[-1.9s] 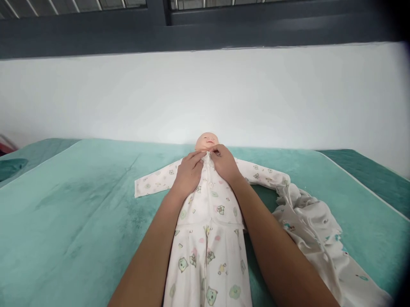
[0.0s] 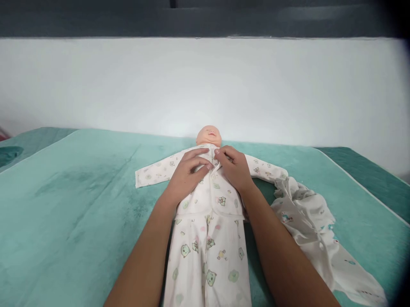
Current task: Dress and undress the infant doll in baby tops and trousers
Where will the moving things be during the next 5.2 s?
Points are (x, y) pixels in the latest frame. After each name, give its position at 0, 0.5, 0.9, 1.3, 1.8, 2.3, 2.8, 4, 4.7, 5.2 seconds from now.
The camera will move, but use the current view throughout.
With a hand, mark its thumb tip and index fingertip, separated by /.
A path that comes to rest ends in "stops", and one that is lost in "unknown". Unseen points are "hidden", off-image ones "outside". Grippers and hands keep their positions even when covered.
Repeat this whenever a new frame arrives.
baby top with green bear print: (209, 189) (209, 190) (211, 191) (210, 191) (213, 186) (239, 184) (241, 193) (252, 189) (247, 195) (248, 194)
white wrap baby top: (320, 245) (320, 245) (320, 245) (320, 245) (320, 245) (320, 245) (320, 245) (366, 268) (372, 251) (372, 251)
white baby trousers with teal print: (295, 203) (295, 203) (295, 203) (295, 203) (295, 203) (295, 203) (295, 203) (340, 214) (326, 209) (326, 209)
left hand: (210, 165)/(214, 169) (212, 175)/(214, 178) (215, 177)/(214, 177) (216, 175)/(213, 177) (200, 163)/(191, 168) (155, 175)/(162, 168) (184, 159)/(188, 149) (178, 172)/(179, 157) (177, 169)/(178, 154) (176, 168)/(175, 157)
right hand: (217, 151)/(218, 163) (220, 172)/(216, 174) (218, 172)/(214, 171) (219, 172)/(215, 171) (233, 157)/(229, 168) (246, 163)/(245, 160) (234, 164)/(224, 152) (269, 184)/(272, 174) (234, 158)/(230, 155) (240, 152)/(239, 147)

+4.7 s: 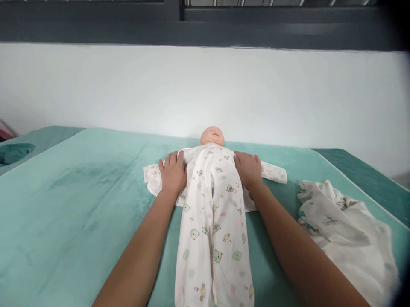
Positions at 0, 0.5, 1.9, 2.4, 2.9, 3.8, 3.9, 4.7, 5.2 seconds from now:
infant doll: (212, 178) (212, 178) (223, 179) (214, 178) (214, 176) (211, 176) (210, 175) (199, 174) (202, 177)
baby top with green bear print: (249, 189) (249, 186) (184, 185) (180, 185) (183, 184) (257, 182) (256, 182) (251, 178) (250, 182)
left hand: (183, 165)/(184, 151) (182, 164)/(180, 154) (177, 164)/(170, 150) (173, 164)/(170, 154) (174, 165)/(173, 150) (238, 165)/(238, 161) (237, 162)/(237, 159) (220, 149)/(223, 146) (228, 158)/(229, 154)
right hand: (236, 155)/(232, 153) (242, 150)/(240, 145) (194, 156)/(191, 154) (198, 144)/(192, 144) (249, 167)/(239, 155) (251, 156)/(248, 160) (252, 157)/(249, 161) (258, 155)/(254, 158) (270, 151)/(272, 147)

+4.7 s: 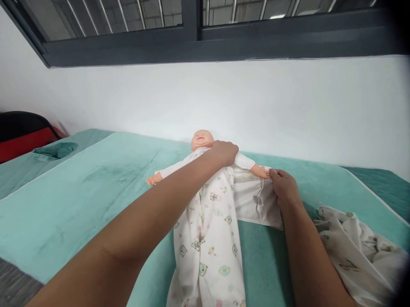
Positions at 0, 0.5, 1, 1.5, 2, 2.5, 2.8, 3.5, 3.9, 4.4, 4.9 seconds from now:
baby trousers with green bear print: (208, 239) (208, 239) (208, 239) (208, 234) (209, 241) (209, 251) (208, 255) (210, 244) (210, 249) (209, 251) (209, 268)
left hand: (227, 161)/(232, 158) (235, 171)/(238, 166) (206, 163)/(207, 159) (207, 172)/(202, 166) (203, 174)/(197, 182) (198, 184)/(188, 191) (192, 206)/(188, 197) (192, 199)/(189, 195) (194, 217)/(186, 211) (195, 246)/(192, 214) (190, 258)/(188, 240)
right hand: (269, 170)/(266, 173) (282, 168)/(286, 164) (239, 169)/(237, 163) (225, 175)/(226, 165) (227, 176)/(235, 182) (231, 193)/(241, 201) (229, 210)/(234, 209) (231, 208)/(233, 206) (228, 221)/(236, 225) (227, 248)/(227, 225) (239, 271)/(240, 256)

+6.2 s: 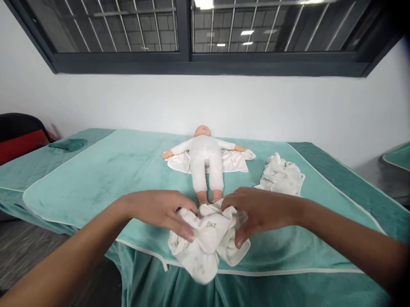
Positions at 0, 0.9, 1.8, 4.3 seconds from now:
infant doll: (206, 155) (206, 155) (206, 155) (153, 147)
baby trousers with green bear print: (208, 235) (204, 203) (197, 158) (175, 186)
left hand: (190, 251)/(201, 229) (197, 176)/(179, 170) (202, 125)/(182, 90) (143, 144)/(146, 149)
right hand: (237, 246)/(227, 221) (230, 194)/(237, 165) (200, 104)/(205, 103) (159, 129)/(164, 128)

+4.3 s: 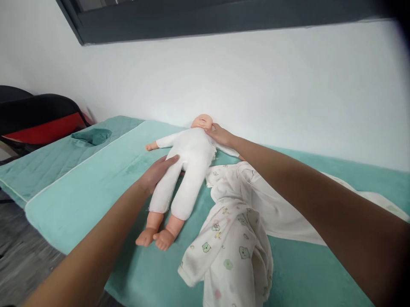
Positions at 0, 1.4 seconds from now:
baby trousers with green bear print: (232, 252) outside

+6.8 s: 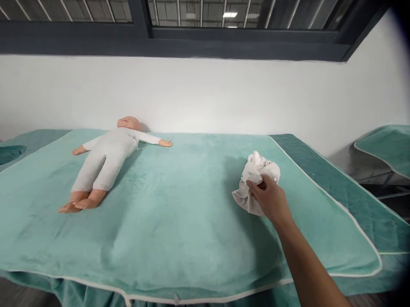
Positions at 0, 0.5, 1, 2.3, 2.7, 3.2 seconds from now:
white wrap baby top: (255, 191) (231, 199) (226, 195) (203, 212) (205, 212) (199, 206)
white baby trousers with teal print: (258, 163) (241, 175) (272, 182) (287, 190) (286, 207) (286, 207)
right hand: (250, 181)/(253, 178) (220, 204)/(212, 190) (297, 188)/(296, 178) (284, 182)/(291, 178) (250, 187)/(252, 172) (201, 164)/(194, 161)

